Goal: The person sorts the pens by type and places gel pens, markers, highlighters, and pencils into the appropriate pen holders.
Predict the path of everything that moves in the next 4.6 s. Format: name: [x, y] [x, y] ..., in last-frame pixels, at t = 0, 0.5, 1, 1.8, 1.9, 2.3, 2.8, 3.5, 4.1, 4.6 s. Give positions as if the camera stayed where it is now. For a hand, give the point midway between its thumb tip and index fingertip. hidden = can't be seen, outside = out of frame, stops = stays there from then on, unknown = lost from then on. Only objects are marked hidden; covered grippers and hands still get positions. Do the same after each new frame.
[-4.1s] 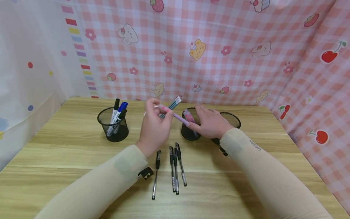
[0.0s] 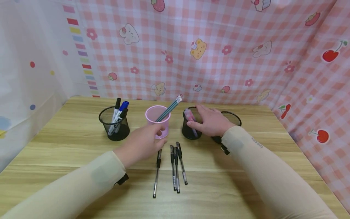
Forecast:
left hand: [167, 134] [156, 141] [155, 146] [155, 153] [156, 153] [159, 155] stops
right hand: [190, 112] [195, 105] [214, 109] [221, 119] stops

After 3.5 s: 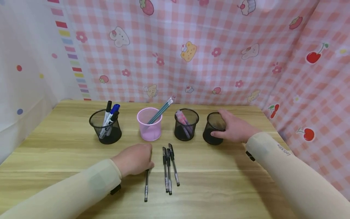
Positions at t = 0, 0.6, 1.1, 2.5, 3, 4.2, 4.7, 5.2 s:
black gel pen: [148, 176] [146, 177] [146, 176] [174, 125] [185, 113] [203, 117] [208, 121] [210, 123]
left hand: [151, 160] [150, 159] [150, 160] [168, 109] [174, 100] [194, 106] [199, 111] [201, 114]

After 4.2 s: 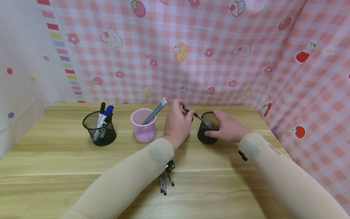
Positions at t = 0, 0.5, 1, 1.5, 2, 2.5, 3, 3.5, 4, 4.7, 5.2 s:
black gel pen: [197, 117] [202, 120] [204, 123] stops
black gel pen: [161, 181] [161, 181] [161, 181] [161, 181] [161, 181] [161, 181] [161, 181] [155, 170] [156, 167] [148, 166] [146, 164]
left hand: [187, 106] [192, 111] [195, 113] [196, 114] [189, 123] [165, 140] [160, 149] [160, 152] [161, 149] [157, 152] [157, 145]

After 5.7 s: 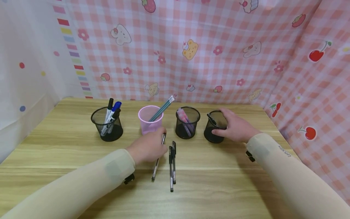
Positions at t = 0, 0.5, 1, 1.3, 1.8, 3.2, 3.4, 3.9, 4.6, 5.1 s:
black gel pen: [159, 158] [165, 152] [173, 144] [176, 139] [184, 128] [199, 112] [201, 114] [206, 117] [210, 120] [211, 121]
left hand: [166, 137] [171, 130] [175, 125] [175, 121] [177, 112] [187, 104] [189, 105] [196, 107] [199, 111] [200, 113]

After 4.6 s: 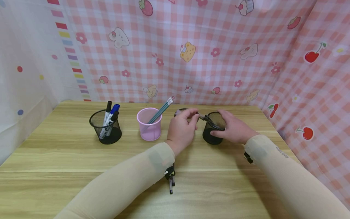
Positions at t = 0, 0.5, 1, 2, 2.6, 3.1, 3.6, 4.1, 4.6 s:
black gel pen: [171, 184] [171, 184] [171, 184] [171, 184] [171, 184] [171, 184] [166, 170] [156, 167] [156, 165]
left hand: [197, 112] [199, 114] [199, 115] [184, 129] [170, 148] [170, 154] [169, 152] [167, 151] [167, 148]

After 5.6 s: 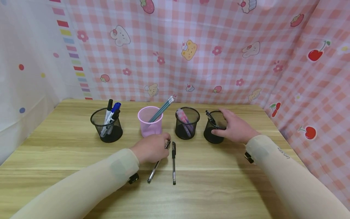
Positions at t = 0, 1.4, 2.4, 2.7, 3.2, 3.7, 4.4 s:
black gel pen: [159, 162] [168, 149] [186, 130] [189, 125] [193, 119] [199, 117] [205, 115]
left hand: [169, 143] [173, 129] [180, 114] [183, 112] [185, 108] [190, 106] [195, 106]

